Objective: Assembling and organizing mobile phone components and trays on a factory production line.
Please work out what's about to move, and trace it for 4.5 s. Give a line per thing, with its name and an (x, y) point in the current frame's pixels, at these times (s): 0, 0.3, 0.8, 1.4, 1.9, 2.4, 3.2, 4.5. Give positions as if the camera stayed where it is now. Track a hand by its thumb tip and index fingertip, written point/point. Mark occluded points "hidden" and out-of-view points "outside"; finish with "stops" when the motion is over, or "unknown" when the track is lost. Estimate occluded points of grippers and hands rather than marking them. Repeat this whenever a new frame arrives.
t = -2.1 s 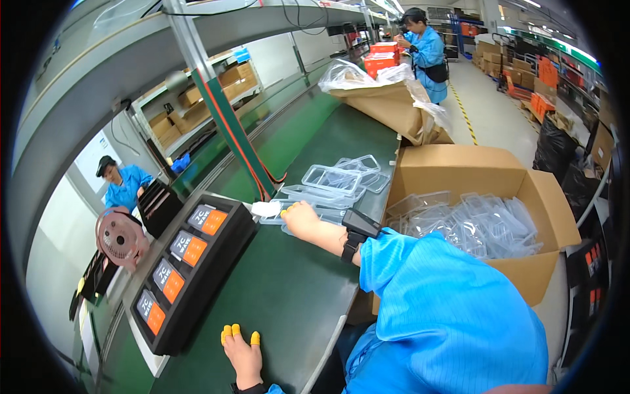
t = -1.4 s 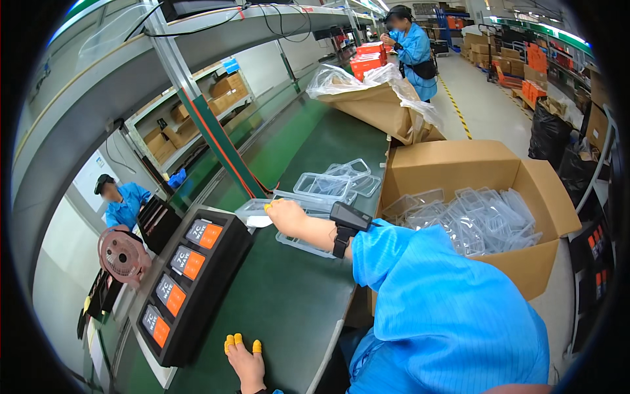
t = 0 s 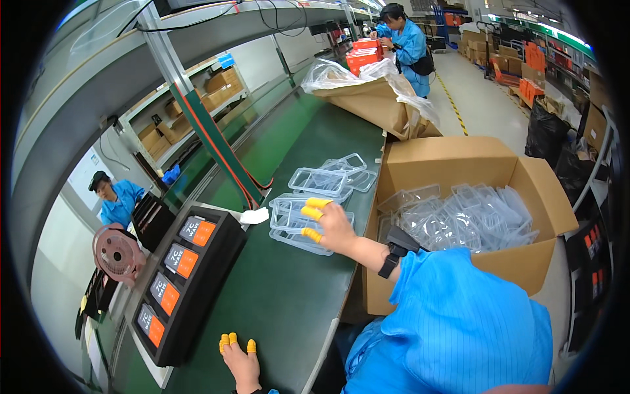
clear phone case: (344, 165) (344, 165) (344, 165) (344, 165) (344, 165) (329, 146) (312, 187) (312, 187)
clear phone case: hidden hidden hidden hidden hidden (349, 177) (349, 177) (329, 157)
right hand: (307, 230)/(307, 212) (334, 198)/(345, 186) (329, 202)/(335, 193) (336, 199)/(340, 189) (356, 169)/(371, 157) (333, 130)/(332, 114) (313, 156)/(316, 140) (329, 157)/(328, 142)

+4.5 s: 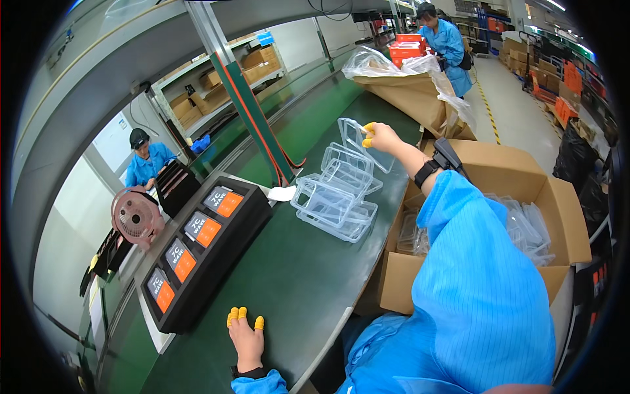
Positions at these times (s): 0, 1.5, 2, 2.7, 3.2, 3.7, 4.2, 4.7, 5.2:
clear phone case: (364, 145) (362, 158) (352, 134) (337, 181) stops
right hand: (363, 145)/(364, 130) (371, 155)/(378, 152) (363, 134)/(367, 129) (366, 162)/(367, 148) (447, 232)/(453, 206) (425, 255)/(420, 228) (407, 255)/(404, 242) (413, 248)/(406, 237) (408, 240)/(404, 231)

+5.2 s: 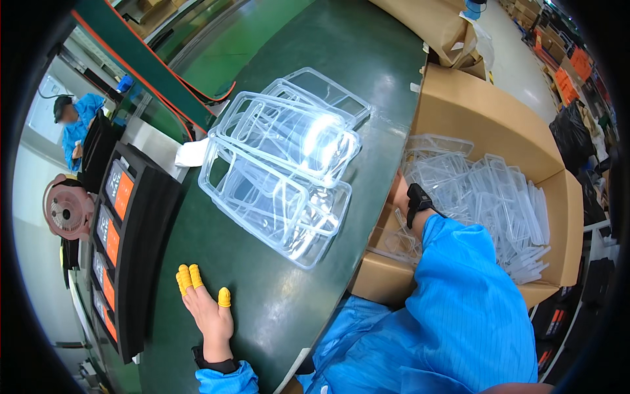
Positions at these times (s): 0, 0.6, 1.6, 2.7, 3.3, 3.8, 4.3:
stack of clear phone cases: hidden hidden (303, 277) (176, 325) (186, 320) (243, 314) (230, 359)
clear phone case: hidden hidden hidden hidden (182, 304) (181, 304) (164, 316)
left hand: (223, 288)/(192, 269) (222, 279)/(196, 264) (318, 345)/(246, 307) (219, 316)/(199, 309) (176, 318)/(179, 315) (174, 320)/(177, 316) (173, 335)/(171, 325)
right hand: (384, 186)/(380, 173) (387, 169)/(386, 167) (456, 187)/(447, 64) (186, 289)/(167, 247) (189, 243)/(176, 214) (214, 256)/(205, 246) (167, 273)/(144, 238)

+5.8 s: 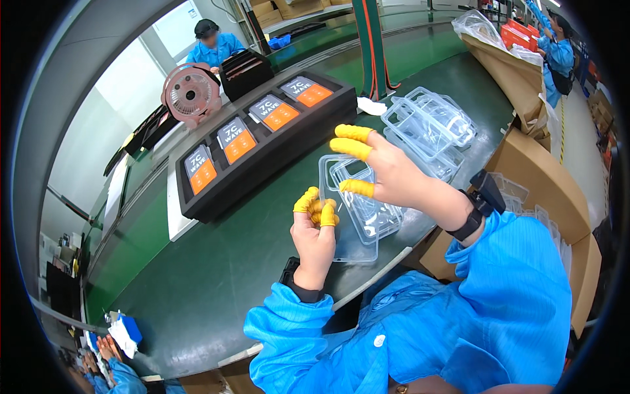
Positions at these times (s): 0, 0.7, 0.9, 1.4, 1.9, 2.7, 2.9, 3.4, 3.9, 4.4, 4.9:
clear phone case: (348, 210) (356, 232) (358, 237) (365, 217) (359, 218) (340, 226) (340, 218) (345, 212) (340, 221) (348, 201) hidden
left hand: (329, 206)/(316, 191) (327, 215)/(333, 202) (339, 228)/(339, 224) (331, 205)/(343, 199) (338, 208)/(345, 207) (324, 210)/(320, 214) (322, 208)/(323, 207) (320, 202)/(330, 198) (322, 205)/(322, 201) (335, 202)/(328, 190) (350, 201)/(342, 186)
right hand: (349, 189)/(337, 155) (346, 189)/(336, 183) (352, 195)/(342, 191) (347, 187)/(340, 178) (347, 200)/(336, 188) (333, 206)/(330, 198) (334, 196)/(324, 182) (332, 178)/(323, 167) (323, 190)/(315, 179) (378, 174)/(388, 152) (364, 206)/(368, 182)

